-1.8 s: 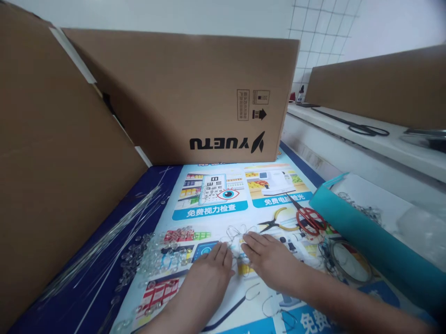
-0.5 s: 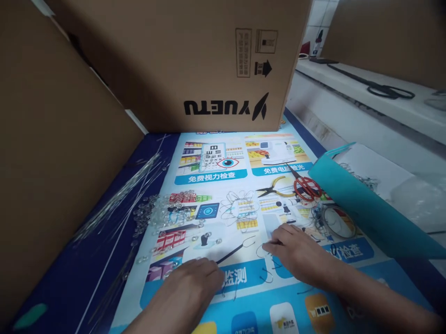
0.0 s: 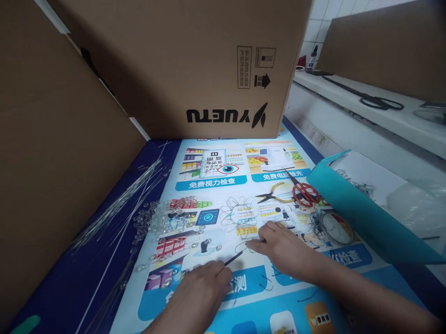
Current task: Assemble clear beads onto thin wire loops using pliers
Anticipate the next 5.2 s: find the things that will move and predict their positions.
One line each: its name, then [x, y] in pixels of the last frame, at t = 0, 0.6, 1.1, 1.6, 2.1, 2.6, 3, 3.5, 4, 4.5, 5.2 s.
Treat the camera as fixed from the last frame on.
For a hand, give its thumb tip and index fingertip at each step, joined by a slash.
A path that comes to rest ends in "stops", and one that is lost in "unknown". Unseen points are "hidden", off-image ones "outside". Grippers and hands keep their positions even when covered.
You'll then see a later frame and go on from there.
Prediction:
left hand: [225, 282]/[228, 287] [234, 264]/[233, 266] [236, 260]/[233, 262] [226, 266]/[229, 259] [224, 258]/[224, 258] [214, 245]/[216, 246] [214, 243]/[215, 245] [212, 240]/[213, 243] [226, 253]/[243, 247] [228, 256]/[242, 250] [231, 249]/[236, 249]
right hand: [265, 247]/[248, 242] [294, 285]/[277, 278] [294, 305]/[278, 282] [277, 280]/[264, 269] [268, 301]/[263, 269] [258, 271]/[256, 246] [256, 259]/[252, 242] [259, 249]/[247, 242] [257, 246]/[245, 243] [259, 246]/[262, 251] [280, 215]/[281, 218]

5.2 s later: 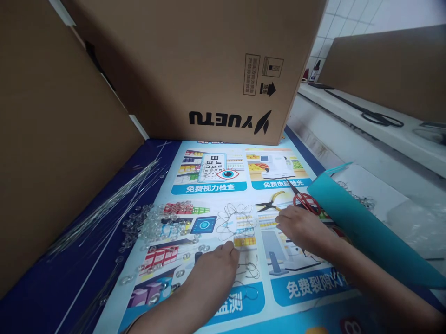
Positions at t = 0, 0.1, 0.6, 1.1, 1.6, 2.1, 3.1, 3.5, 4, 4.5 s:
yellow-handled pliers: [275, 203] [275, 203] [275, 203] [275, 203] [274, 199] [273, 205] [269, 221] stops
small thin wire loop: [239, 262] [238, 262] [237, 259] [244, 239] [252, 218] [246, 213] [249, 214] [248, 215] [249, 219] [248, 211]
left hand: [228, 263]/[233, 262] [224, 264]/[230, 263] [225, 265]/[230, 268] [222, 258]/[227, 263] [247, 214]/[250, 217] [243, 209]/[242, 217] [252, 215]/[248, 224] [250, 214]/[244, 226] [249, 219]/[244, 229] [241, 218]/[247, 217]
right hand: [281, 226]/[281, 230] [281, 232]/[280, 237] [283, 218]/[278, 216] [290, 214]/[273, 197] [286, 208]/[277, 200] [270, 208]/[269, 204] [266, 224]/[264, 219] [268, 224]/[270, 222] [270, 226]/[272, 221] [267, 227]/[275, 234]

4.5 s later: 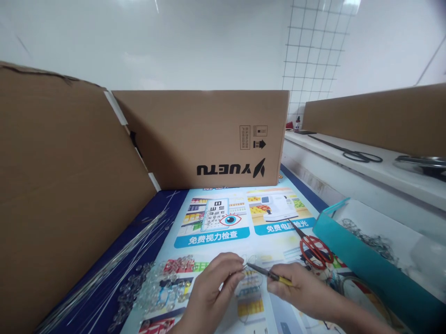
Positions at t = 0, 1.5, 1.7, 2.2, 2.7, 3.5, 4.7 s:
yellow-handled pliers: [274, 276] [266, 277] [266, 277] [267, 280] [276, 261] [267, 275] [272, 271]
small thin wire loop: [245, 265] [241, 274] [242, 274] [242, 277] [241, 267] [242, 274] [242, 269]
left hand: [240, 275]/[246, 272] [239, 267]/[233, 285] [239, 267]/[233, 286] [243, 267]/[234, 283] [240, 262]/[232, 280] [242, 269]/[234, 284] [241, 259]/[238, 277]
right hand: [269, 284]/[281, 293] [270, 279]/[271, 266] [271, 280]/[271, 266] [270, 279]/[272, 269] [274, 264]/[280, 261] [270, 276]/[271, 264] [272, 272]/[275, 268]

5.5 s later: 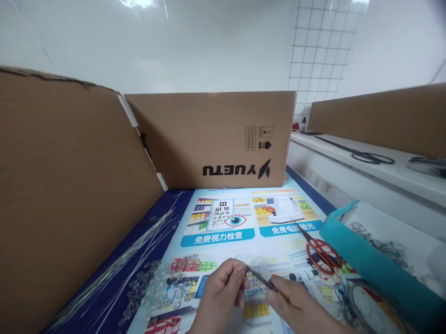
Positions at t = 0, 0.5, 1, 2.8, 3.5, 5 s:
yellow-handled pliers: [270, 286] [269, 288] [277, 290] [286, 253] stops
red-handled scissors: [318, 250] [318, 250] [318, 250] [322, 234] [370, 328] [321, 248]
small thin wire loop: [247, 267] [245, 269] [245, 275] [251, 265] [299, 259] [261, 275]
left hand: [248, 263]/[247, 281] [244, 268]/[243, 283] [243, 269]/[242, 283] [244, 267]/[249, 269] [294, 259]/[297, 258] [260, 271]/[259, 287]
right hand: [266, 290]/[268, 303] [265, 293]/[278, 308] [274, 298]/[286, 306] [313, 232]/[308, 232] [330, 303]/[318, 318] [316, 246]/[316, 241]

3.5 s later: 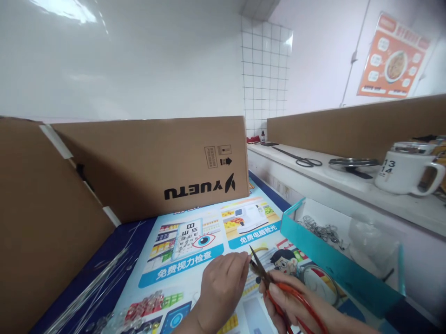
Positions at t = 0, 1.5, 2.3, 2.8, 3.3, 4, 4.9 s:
yellow-handled pliers: [250, 257] [250, 257] [250, 252] [224, 277] [218, 285] [235, 274] [224, 289]
red-handled scissors: [279, 293] [276, 245] [270, 246] stops
small thin wire loop: [250, 259] [223, 286] [210, 285] [210, 288] [209, 286] [203, 282] [201, 296]
left hand: [246, 261]/[248, 259] [222, 282]/[222, 298] [207, 286]/[210, 286] [205, 293]/[209, 287] [208, 280]/[210, 290] [200, 274]/[198, 288] [204, 276]/[199, 294]
right hand: [270, 288]/[267, 305] [276, 243]/[276, 239] [254, 256]/[252, 252] [217, 286]/[220, 288] [208, 291]/[211, 295] [233, 281]/[226, 272] [237, 282]/[225, 276]

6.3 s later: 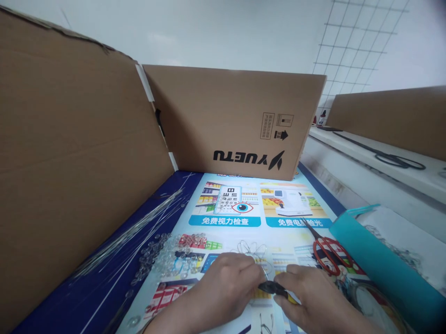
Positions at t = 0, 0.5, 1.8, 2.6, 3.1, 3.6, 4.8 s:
yellow-handled pliers: [280, 290] [280, 277] [280, 270] [284, 267] [276, 285] stops
small thin wire loop: [264, 277] [253, 258] [257, 257] [255, 251] stops
left hand: [253, 278]/[257, 288] [250, 251]/[252, 262] [253, 254]/[257, 260] [247, 251]/[253, 250] [251, 261]/[260, 260] [253, 263]/[260, 262] [251, 265]/[258, 263]
right hand: [282, 296]/[280, 295] [283, 283]/[282, 278] [278, 277]/[284, 280] [279, 271]/[276, 288] [274, 296]/[275, 319] [272, 294]/[274, 318] [268, 294]/[272, 315]

